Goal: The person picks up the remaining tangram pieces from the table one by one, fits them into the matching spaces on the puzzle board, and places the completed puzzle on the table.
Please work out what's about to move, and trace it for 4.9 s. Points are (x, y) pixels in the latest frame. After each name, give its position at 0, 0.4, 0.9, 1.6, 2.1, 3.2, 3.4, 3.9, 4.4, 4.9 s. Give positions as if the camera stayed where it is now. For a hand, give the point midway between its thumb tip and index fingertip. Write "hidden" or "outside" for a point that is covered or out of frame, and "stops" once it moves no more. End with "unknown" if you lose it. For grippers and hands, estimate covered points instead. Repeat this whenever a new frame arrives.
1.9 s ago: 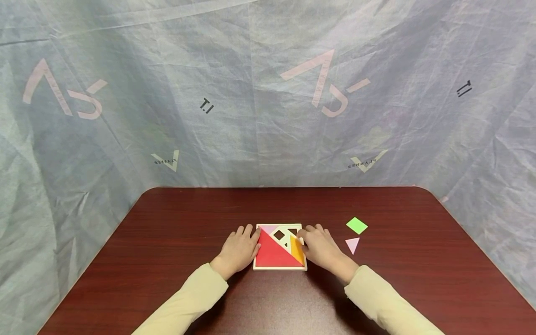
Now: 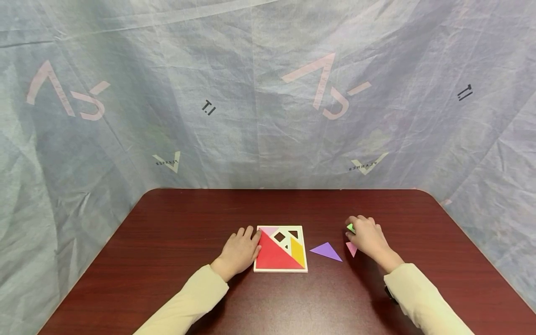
right hand: (348, 230) (356, 229) (361, 230) (361, 231) (362, 230) (363, 231) (362, 230) (363, 226) stops

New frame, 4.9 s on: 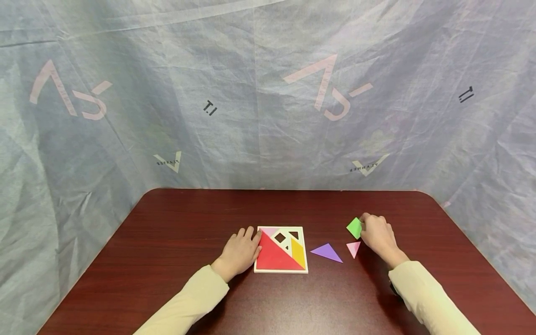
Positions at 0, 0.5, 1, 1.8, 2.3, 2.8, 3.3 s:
green square tangram piece: (356, 228) (349, 227) (339, 228) (317, 233) (306, 233) (297, 235) (290, 236)
right hand: (364, 224) (358, 222) (347, 223) (324, 227) (314, 230) (304, 234) (296, 234)

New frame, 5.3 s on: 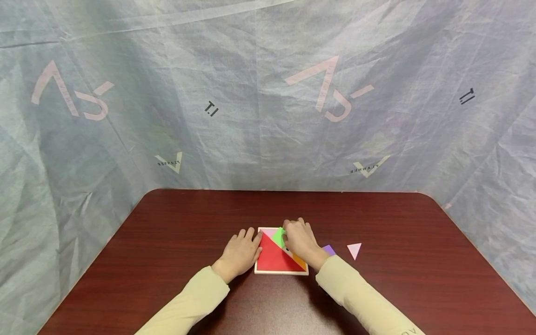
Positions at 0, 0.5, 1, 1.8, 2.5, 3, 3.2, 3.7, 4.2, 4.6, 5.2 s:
right hand: (286, 235) (286, 237) (287, 240) (287, 244) (295, 238) (307, 238) (313, 238) (327, 238) (341, 240) (348, 243) (354, 248)

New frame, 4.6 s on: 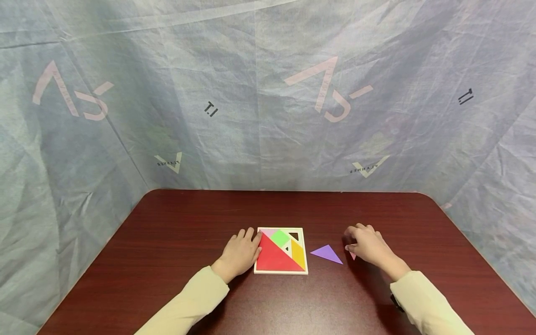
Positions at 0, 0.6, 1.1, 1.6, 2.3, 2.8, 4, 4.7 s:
small pink triangle tangram piece: (353, 253) (353, 253) (353, 250) (353, 250) (353, 248) (352, 247) (352, 245) (341, 244)

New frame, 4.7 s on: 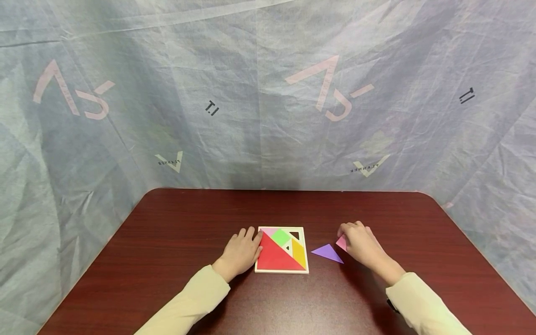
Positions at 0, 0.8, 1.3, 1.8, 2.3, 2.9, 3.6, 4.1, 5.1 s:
small pink triangle tangram piece: (343, 243) (326, 242) (316, 243) (305, 244) (296, 243) (291, 244) (288, 246) stops
right hand: (344, 238) (328, 238) (318, 239) (305, 240) (298, 239) (293, 238) (289, 239) stops

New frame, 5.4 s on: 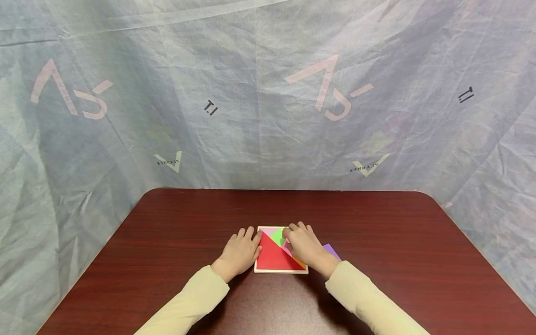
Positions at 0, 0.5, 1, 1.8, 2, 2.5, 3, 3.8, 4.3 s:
right hand: (286, 243) (287, 243) (287, 243) (290, 241) (293, 241) (307, 242) (318, 246) (326, 251) (325, 252)

